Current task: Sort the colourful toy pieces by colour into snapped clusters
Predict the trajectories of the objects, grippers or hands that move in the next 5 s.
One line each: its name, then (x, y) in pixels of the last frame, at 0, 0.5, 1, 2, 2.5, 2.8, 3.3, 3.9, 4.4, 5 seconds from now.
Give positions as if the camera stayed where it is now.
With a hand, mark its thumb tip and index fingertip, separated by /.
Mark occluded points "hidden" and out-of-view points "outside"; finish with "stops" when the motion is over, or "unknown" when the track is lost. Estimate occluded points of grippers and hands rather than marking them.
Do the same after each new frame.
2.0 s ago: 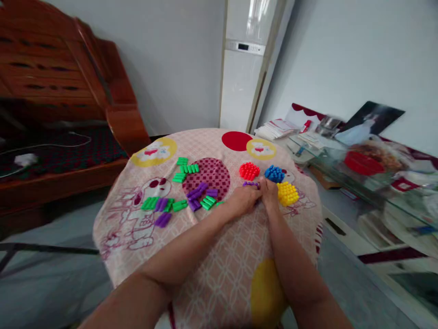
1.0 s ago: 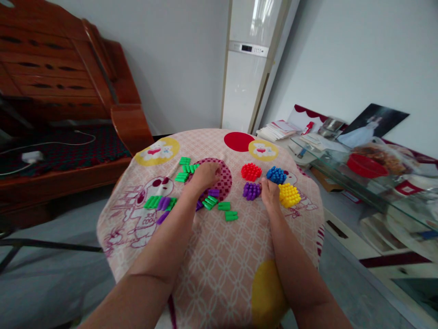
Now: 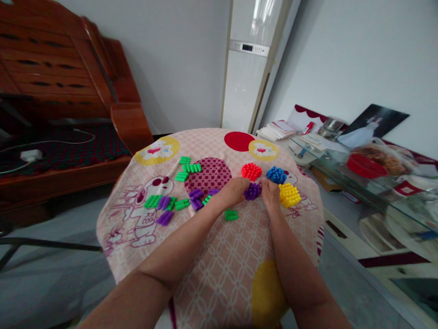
purple toy piece: (247, 189) (251, 190) (254, 191) (254, 191) (259, 204) (261, 203) hidden hidden (260, 195) hidden
left hand: (242, 194)/(247, 192) (243, 193)/(249, 193) (246, 194)/(250, 197) (246, 194)/(249, 192) (255, 197)/(259, 197) (259, 206)/(261, 204) (260, 203)/(262, 203) (260, 203)/(261, 204) (255, 197)/(259, 196) (249, 195)/(252, 180)

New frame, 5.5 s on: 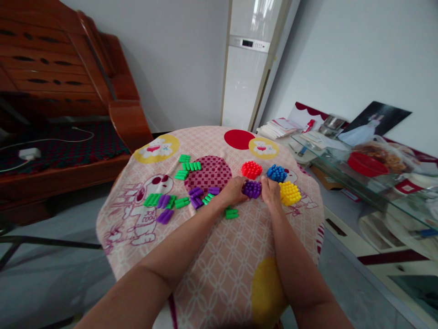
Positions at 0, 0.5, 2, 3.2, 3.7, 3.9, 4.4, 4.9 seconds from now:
purple toy piece: (214, 190) (214, 190) (214, 190) (217, 190) (239, 186) (256, 193) hidden hidden
left hand: (247, 199)/(250, 184) (245, 200)/(248, 181) (243, 194)/(247, 179) (211, 193)/(215, 188) (235, 185)/(241, 185) (251, 195)/(256, 195) (258, 198)/(261, 199) (205, 187)/(209, 182)

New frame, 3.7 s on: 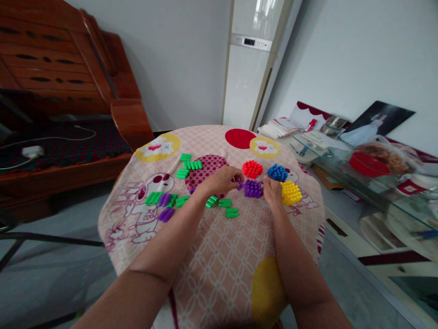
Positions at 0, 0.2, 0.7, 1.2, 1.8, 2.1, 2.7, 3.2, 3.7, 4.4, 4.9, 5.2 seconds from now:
purple toy piece: (240, 186) (257, 192) hidden hidden hidden hidden hidden hidden hidden hidden hidden hidden
purple toy piece: (197, 191) (197, 191) (197, 191) (197, 191) (224, 182) (230, 187) (219, 183) stops
purple toy piece: (165, 199) (165, 199) (165, 199) (165, 199) (165, 199) (165, 199) (165, 199) (174, 193) (248, 191) (241, 196) (245, 193) (246, 191)
left hand: (236, 185)/(242, 184) (251, 195)/(256, 194) (259, 197)/(262, 199) (206, 186)/(210, 181) (220, 185)/(222, 182) (226, 185)/(231, 185) (174, 176)/(175, 172) (182, 185)/(183, 183) (253, 196)/(251, 189) (239, 200)/(242, 200) (245, 199)/(246, 196) (245, 200)/(247, 194)

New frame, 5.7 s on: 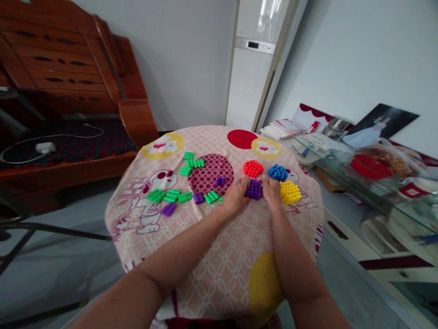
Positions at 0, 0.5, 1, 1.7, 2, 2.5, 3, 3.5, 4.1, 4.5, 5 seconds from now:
purple toy piece: (220, 181) (220, 181) (223, 180) (243, 184) (244, 185) (244, 185) (244, 185) hidden hidden hidden hidden
purple toy piece: (198, 197) (198, 197) (198, 197) (198, 197) (200, 198) (201, 199) (231, 187) (241, 189) stops
purple toy piece: (168, 209) (168, 209) (168, 209) (168, 209) (168, 209) (168, 209) (168, 209) (168, 209) (168, 209) (168, 214) (231, 198)
left hand: (247, 199)/(249, 187) (244, 196)/(247, 185) (224, 184)/(225, 181) (241, 192)/(245, 181) (221, 181)/(225, 175) (199, 202)/(202, 196) (229, 184)/(230, 183) (241, 195)/(241, 189) (184, 195)/(183, 189) (171, 209)/(175, 199) (231, 199)/(231, 197)

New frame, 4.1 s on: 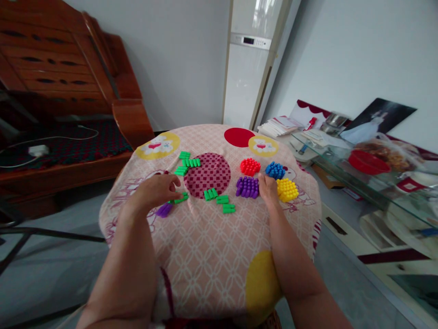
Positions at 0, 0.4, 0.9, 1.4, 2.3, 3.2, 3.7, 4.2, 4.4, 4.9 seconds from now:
purple toy piece: (164, 210) (163, 215) (226, 197) (246, 191) hidden hidden hidden hidden hidden hidden
green toy piece: (211, 194) (211, 194) (211, 194) (211, 194) (211, 194) (219, 206) (218, 205) (218, 205) (218, 205) (222, 207)
green toy piece: (229, 208) (229, 208) (229, 208) (229, 208) (229, 208) (232, 211) (224, 226) stops
green toy piece: (194, 163) (194, 163) (194, 163) (194, 163) (196, 160) (209, 198) (205, 197) (208, 204) (206, 203) (202, 201)
left hand: (180, 195)/(179, 189) (167, 210)/(171, 199) (227, 198)/(228, 196) (246, 196)/(247, 192) (202, 165)/(197, 160) (210, 203)/(214, 194) (209, 202)/(214, 194) (210, 208)/(218, 191) (210, 209)/(219, 194) (224, 219)/(230, 193)
right hand: (260, 174)/(257, 185) (260, 174)/(256, 185) (260, 174)/(256, 184) (259, 174)/(256, 185) (260, 174)/(258, 185) (230, 210)/(235, 201) (234, 210)/(236, 218) (232, 214)/(234, 222) (234, 213)/(235, 221) (232, 215)/(223, 201)

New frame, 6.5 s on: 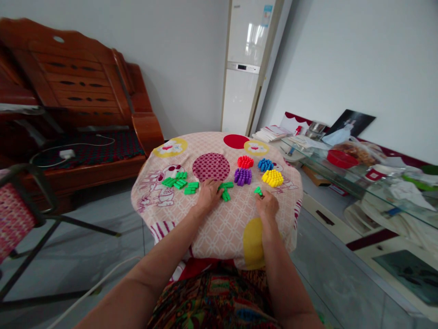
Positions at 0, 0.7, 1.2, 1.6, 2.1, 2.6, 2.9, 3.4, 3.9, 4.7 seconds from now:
green toy piece: (227, 186) (249, 197) (253, 195) stops
green toy piece: (208, 186) (208, 186) (208, 186) (208, 186) (208, 186) (216, 182) (223, 179) (251, 199) (247, 199) (244, 196)
left hand: (221, 189)/(223, 185) (248, 192)/(250, 189) (255, 202)/(254, 190) (255, 200)/(254, 190) (238, 190)/(241, 178) (216, 185)/(219, 180) (222, 182)/(225, 175) (250, 193)/(251, 194) (251, 203)/(250, 193) (248, 199)/(248, 192)
right hand: (258, 195)/(259, 197) (260, 190)/(260, 196) (266, 188)/(262, 197) stops

